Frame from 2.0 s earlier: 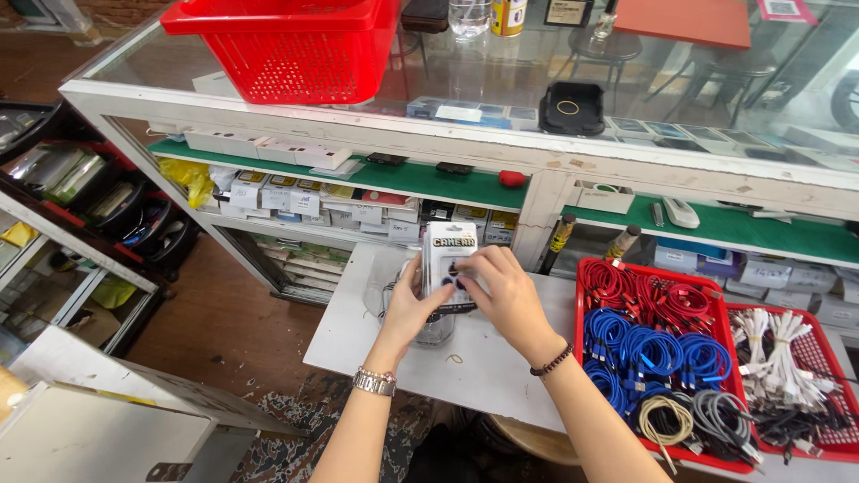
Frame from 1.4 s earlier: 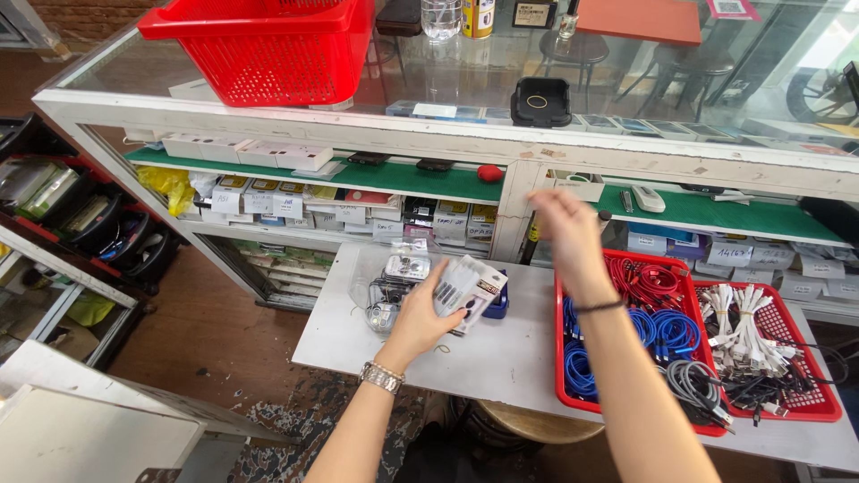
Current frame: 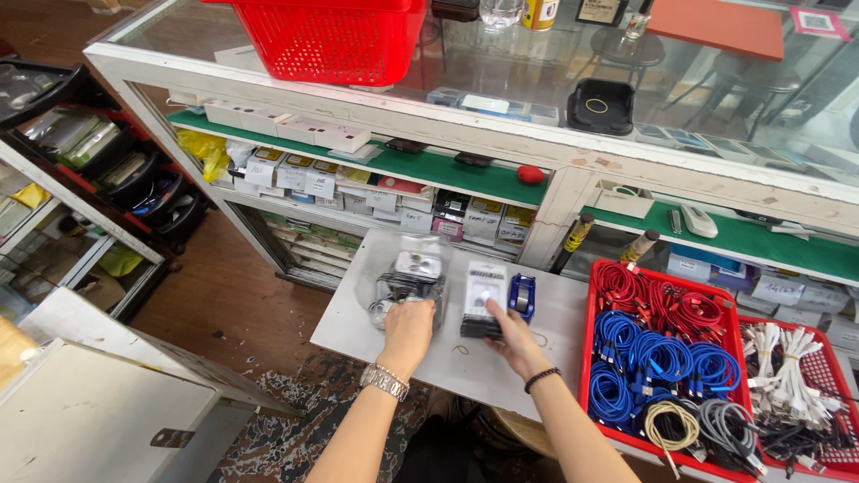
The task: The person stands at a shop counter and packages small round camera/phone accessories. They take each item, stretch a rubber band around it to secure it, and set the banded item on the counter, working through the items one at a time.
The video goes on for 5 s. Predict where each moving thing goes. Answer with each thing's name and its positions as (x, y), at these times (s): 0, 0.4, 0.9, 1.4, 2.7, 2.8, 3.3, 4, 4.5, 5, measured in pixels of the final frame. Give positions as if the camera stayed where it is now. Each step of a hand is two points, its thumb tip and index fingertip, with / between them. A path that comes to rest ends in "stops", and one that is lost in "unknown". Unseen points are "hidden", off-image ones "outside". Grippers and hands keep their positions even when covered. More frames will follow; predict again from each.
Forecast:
stack of camera lens protector cards: (483, 298) (462, 296) stops
bundle of small white lens protector packs: (419, 260) (419, 260) (400, 241) (468, 259) (500, 280) hidden hidden hidden (509, 278) (509, 278)
small clear lens case: hidden hidden hidden hidden (428, 271) (450, 260) (512, 274) (517, 289) (525, 321) (524, 337)
left hand: (434, 308)/(431, 314) (395, 250)/(371, 253) (390, 233)/(386, 228) (452, 253)/(455, 239) (430, 274)/(428, 260) (443, 265)/(446, 247) (497, 287)/(501, 250) (511, 280)/(508, 273) (519, 306)/(517, 306) (523, 322)/(508, 322)
right hand: (489, 301)/(487, 306) (456, 291)/(484, 291) (464, 266)/(477, 254) (508, 246)/(504, 227) (497, 267)/(504, 250) (494, 271)/(489, 248) (528, 295)/(523, 251) (523, 302)/(534, 299) (540, 365)/(545, 358) (548, 316)/(556, 312)

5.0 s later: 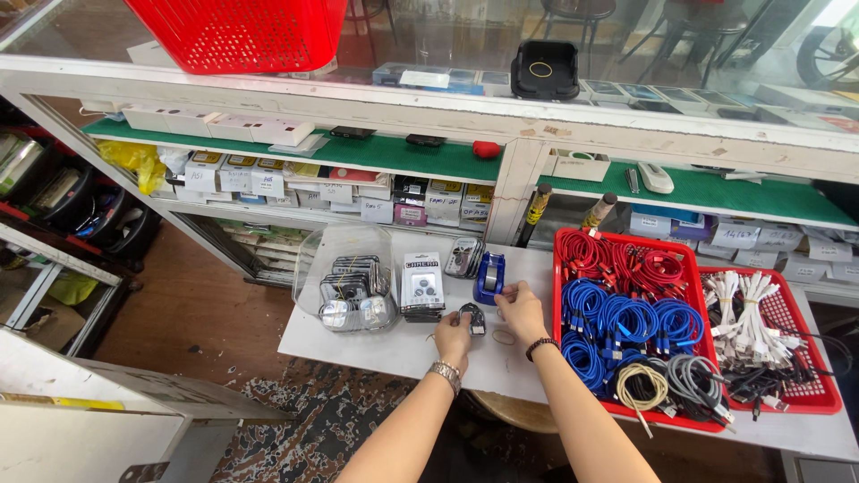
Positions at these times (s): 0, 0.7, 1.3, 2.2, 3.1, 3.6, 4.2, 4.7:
blue tape dispenser: (490, 278) (494, 264) (506, 265) (513, 271) stops
left hand: (470, 303)/(459, 303) (504, 283)/(480, 269) (467, 256)/(457, 237) (501, 288)/(500, 229) (503, 288)/(500, 237) (481, 301)/(467, 307) (479, 315)/(472, 313) (486, 307)/(497, 285)
right hand: (494, 293)/(504, 287) (506, 269)/(524, 233) (493, 271)/(527, 264) (509, 261)/(520, 269) (514, 275)/(514, 283) (510, 291)/(504, 293) (511, 326)/(512, 323) (508, 332)/(512, 294)

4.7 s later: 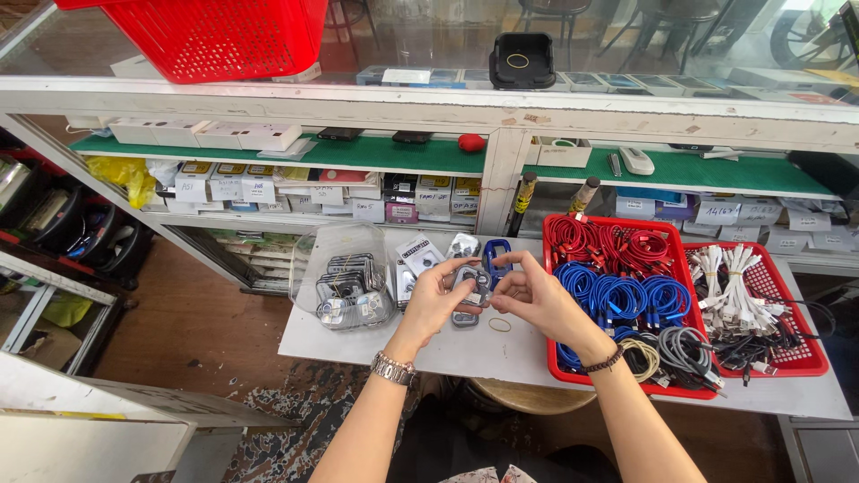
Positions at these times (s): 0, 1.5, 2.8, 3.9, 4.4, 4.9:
small clear lens case: (470, 284) (456, 269) (486, 263) (486, 262) (486, 263) (470, 269)
left hand: (473, 281)/(482, 261) (466, 272)/(453, 263) (502, 266)/(495, 269) (500, 268)/(498, 266) (496, 265)/(489, 257) (467, 265)/(473, 258)
right hand: (494, 301)/(496, 267) (471, 292)/(458, 289) (512, 257)/(517, 266) (504, 264)/(504, 275) (504, 268)/(510, 274) (498, 265)/(499, 246)

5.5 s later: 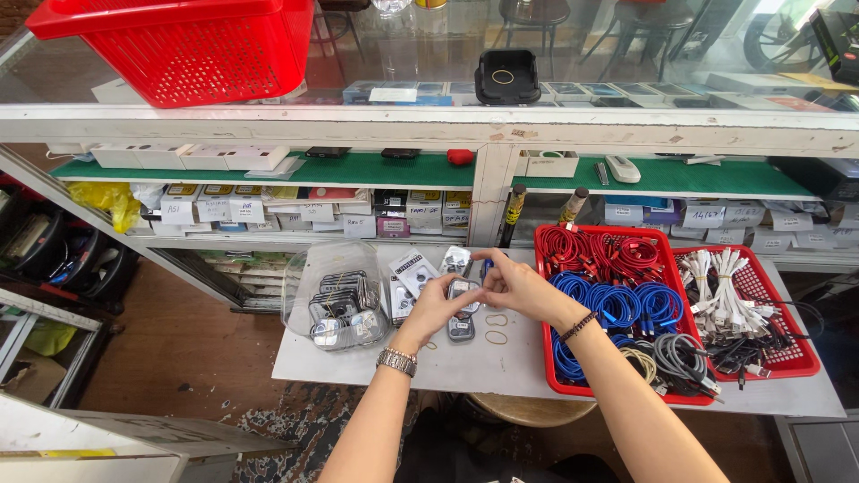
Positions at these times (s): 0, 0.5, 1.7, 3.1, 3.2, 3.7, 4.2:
small clear lens case: (463, 294) (451, 286) (493, 344) stops
small clear lens case: (460, 327) (460, 327) (466, 324) (467, 314) stops
left hand: (475, 291)/(473, 293) (466, 278)/(458, 279) (470, 322)/(466, 306) (470, 306)/(458, 310) (471, 319)/(456, 317) (466, 303)/(461, 295) (476, 310)/(472, 295)
right hand: (483, 298)/(474, 258) (477, 297)/(476, 279) (495, 333)/(487, 319) (481, 295)/(482, 303) (484, 295)/(484, 303) (486, 309)/(491, 312) (482, 319)/(494, 317)

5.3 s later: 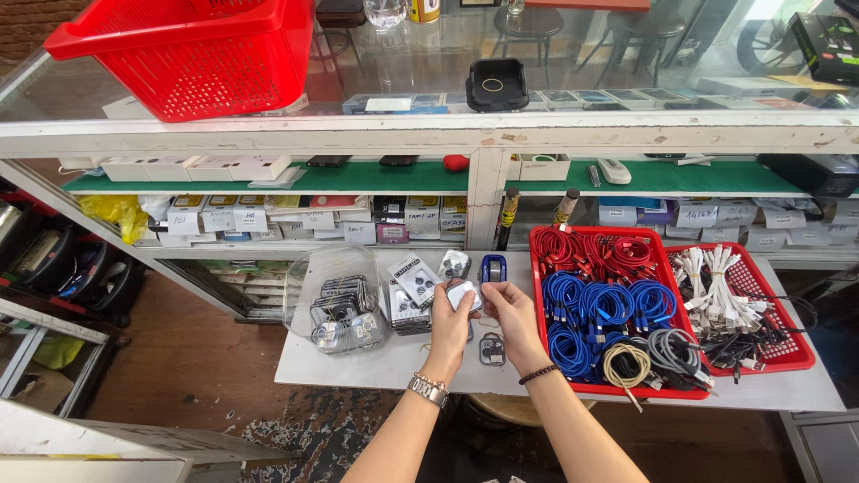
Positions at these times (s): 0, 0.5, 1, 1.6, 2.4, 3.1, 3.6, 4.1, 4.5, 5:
small clear lens case: (463, 295) (456, 296) (463, 303) (482, 289) (483, 291) (465, 301) (464, 299) (455, 287) (458, 287) (477, 304)
left hand: (470, 292)/(463, 283) (465, 292)/(459, 285) (471, 292)/(466, 291) (489, 280)/(487, 272) (489, 286)/(484, 276) (467, 295)/(472, 288) (476, 296)/(476, 294) (467, 280)/(463, 280) (468, 279)/(463, 275) (495, 313)/(473, 296)
right hand: (483, 284)/(480, 286) (475, 301)/(473, 283) (484, 286)/(475, 298) (493, 262)/(496, 269) (494, 280)/(500, 287) (485, 301)/(476, 262) (483, 301)/(470, 254) (472, 303)/(472, 274) (480, 291)/(468, 283) (485, 302)/(484, 294)

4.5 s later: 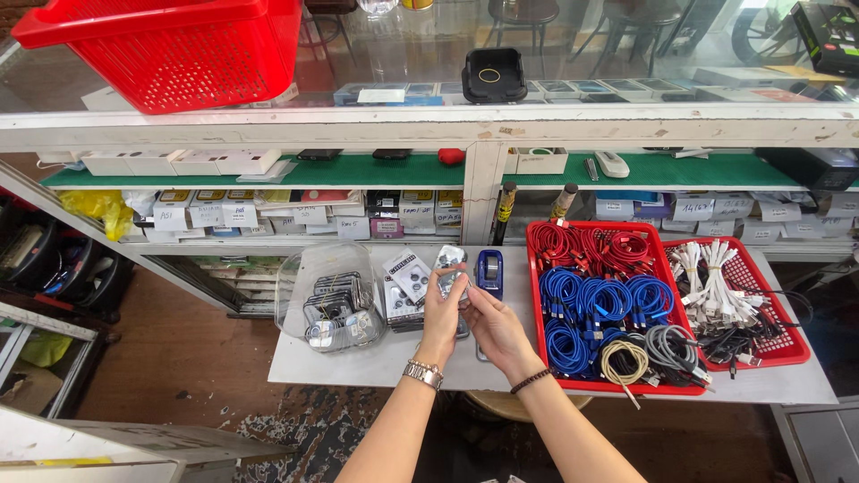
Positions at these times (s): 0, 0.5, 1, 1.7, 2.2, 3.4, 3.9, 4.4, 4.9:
small clear lens case: (452, 284) (472, 301) (492, 340) (486, 344) stops
small clear lens case: (462, 327) (459, 323) (456, 320) (462, 287) (478, 274) (453, 284) (453, 289) (454, 285) (449, 290)
left hand: (463, 278)/(458, 274) (490, 311)/(469, 295) (466, 325)/(447, 311) (472, 289)/(465, 276) (484, 283)/(481, 273) (448, 275)/(457, 272) (465, 288)/(463, 276) (464, 279)/(459, 274) (465, 292)/(456, 283)
right hand: (475, 290)/(464, 281) (481, 301)/(479, 292) (491, 344)/(505, 324) (488, 268)/(499, 273) (491, 272)/(496, 282) (470, 290)/(473, 269) (475, 297)/(476, 275) (474, 300)/(474, 279) (474, 300)/(473, 306)

